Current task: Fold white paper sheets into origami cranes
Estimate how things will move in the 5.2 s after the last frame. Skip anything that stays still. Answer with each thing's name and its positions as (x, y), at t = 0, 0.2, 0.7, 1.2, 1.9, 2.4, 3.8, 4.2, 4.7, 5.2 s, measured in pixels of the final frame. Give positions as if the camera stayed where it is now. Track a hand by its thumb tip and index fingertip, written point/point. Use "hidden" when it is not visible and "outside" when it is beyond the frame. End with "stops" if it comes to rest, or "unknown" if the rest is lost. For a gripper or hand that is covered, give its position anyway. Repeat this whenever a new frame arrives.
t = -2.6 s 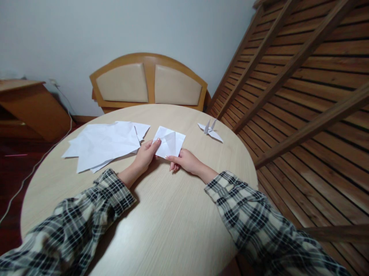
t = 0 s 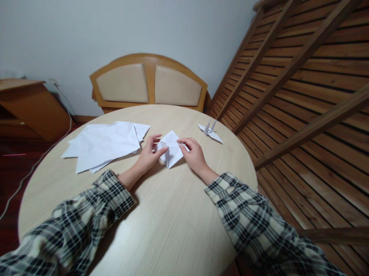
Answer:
left hand: (167, 147)/(161, 136) (168, 149)/(163, 137) (168, 150)/(168, 140) (163, 153)/(168, 144) (159, 152)/(166, 146) (161, 147)/(163, 146) (163, 147)/(164, 150) (158, 140)/(163, 148) (166, 147)/(167, 147) (164, 146)/(162, 149)
right hand: (181, 145)/(177, 143) (181, 144)/(177, 142) (185, 142)/(181, 140) (184, 144)/(180, 142) (180, 140)/(173, 145) (168, 156)/(168, 146) (179, 145)/(182, 153) (180, 143)/(183, 151) (180, 143)/(182, 151) (186, 139)/(175, 148)

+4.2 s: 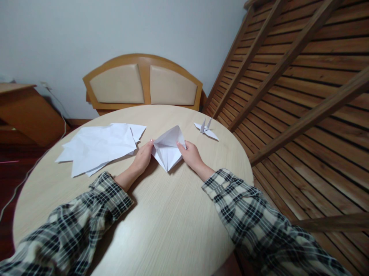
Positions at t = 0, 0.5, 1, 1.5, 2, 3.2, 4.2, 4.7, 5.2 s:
partly folded white origami paper: (168, 150) (169, 150) (166, 149) (165, 149) (167, 152) (168, 171) (170, 164) (164, 149) (164, 149)
left hand: (154, 140)/(159, 148) (163, 146)/(164, 147) (161, 145)/(159, 148) (159, 145)/(158, 147) (163, 147)/(161, 150) (170, 158)/(162, 164) (169, 155)/(165, 158) (161, 145)/(159, 147) (158, 144)/(156, 139)
right hand: (177, 142)/(180, 150) (176, 142)/(179, 150) (182, 137)/(172, 147) (173, 144)/(170, 142) (171, 147)/(173, 145) (169, 148)/(172, 154) (177, 139)/(176, 143) (169, 151)/(174, 142) (171, 148)/(173, 141)

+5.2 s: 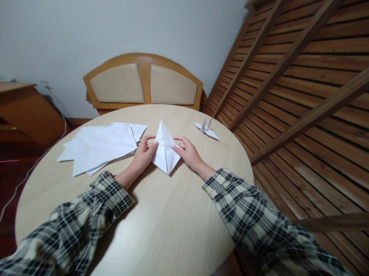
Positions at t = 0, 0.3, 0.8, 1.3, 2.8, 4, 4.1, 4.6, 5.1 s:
partly folded white origami paper: (165, 149) (170, 142) (165, 138) (162, 141) (163, 150) (158, 153) (159, 154) (162, 151) (168, 140)
left hand: (159, 143)/(156, 139) (159, 145)/(151, 136) (169, 153)/(170, 143) (159, 144)/(158, 144) (162, 147)/(163, 143) (162, 151)/(163, 149) (162, 151)/(164, 149) (159, 145)/(159, 138) (163, 149)/(165, 150)
right hand: (171, 147)/(173, 141) (176, 143)/(180, 136) (173, 148)/(170, 147) (164, 155)/(162, 153) (178, 145)/(171, 143) (167, 164)/(164, 161) (166, 164)/(165, 161) (167, 157)/(168, 157) (173, 146)/(173, 146)

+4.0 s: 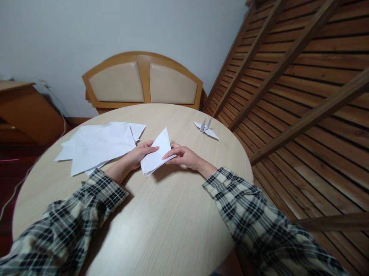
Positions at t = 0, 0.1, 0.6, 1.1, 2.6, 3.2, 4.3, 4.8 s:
partly folded white origami paper: (157, 153) (158, 153) (162, 151) (167, 139) (170, 139) (168, 137) (170, 143) (171, 144)
left hand: (161, 150)/(162, 149) (161, 151)/(163, 148) (159, 144)/(158, 138) (162, 149)/(164, 149) (170, 158)/(167, 165) (169, 155)/(169, 162) (165, 153)/(164, 147) (167, 158)/(169, 153)
right hand: (166, 164)/(164, 161) (165, 164)/(164, 161) (167, 156)/(167, 157) (173, 146)/(172, 146) (175, 140)/(182, 140) (173, 141)/(175, 141) (175, 141)/(175, 145) (177, 141)/(176, 140)

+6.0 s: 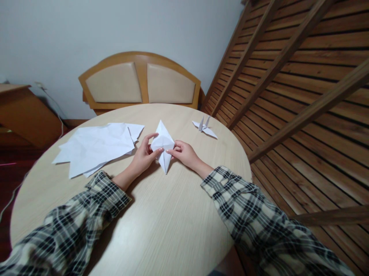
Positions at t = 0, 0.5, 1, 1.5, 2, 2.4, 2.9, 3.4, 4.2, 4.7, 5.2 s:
partly folded white origami paper: (163, 146) (163, 147) (166, 142) (168, 141) (164, 144) (162, 145) (163, 145) (168, 151) stops
left hand: (164, 150)/(158, 136) (160, 146)/(157, 133) (167, 155)/(167, 153) (169, 162)/(171, 149) (163, 147)/(162, 150) (161, 146)/(160, 148) (160, 145)/(158, 146) (162, 150)/(164, 144) (158, 164)/(165, 160) (157, 162)/(165, 160) (158, 160)/(166, 157)
right hand: (166, 151)/(169, 150) (165, 153)/(168, 151) (167, 146)/(173, 148) (170, 143)/(174, 145) (166, 150)/(169, 148) (166, 151)/(167, 137) (176, 147)/(170, 145) (178, 149)/(171, 146) (176, 149)/(172, 152) (178, 150)/(172, 152) (179, 150)/(172, 151)

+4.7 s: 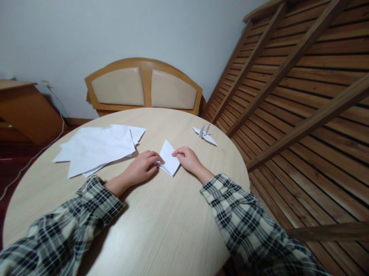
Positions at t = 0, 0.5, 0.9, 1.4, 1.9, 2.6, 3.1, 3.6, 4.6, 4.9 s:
left hand: (156, 166)/(165, 164) (157, 164)/(165, 161) (159, 161)/(161, 158) (156, 155)/(155, 154) (155, 155)/(156, 151) (153, 145)/(157, 149) (160, 151)/(164, 152) (164, 155)/(162, 161) (158, 154)/(160, 152) (158, 154)/(160, 152)
right hand: (178, 155)/(172, 156) (178, 155)/(172, 155) (176, 151)/(171, 154) (169, 155)/(169, 157) (175, 155)/(174, 159) (177, 154)/(173, 155) (177, 153)/(173, 152) (176, 155)/(171, 152) (175, 147)/(172, 154) (174, 154)/(167, 153)

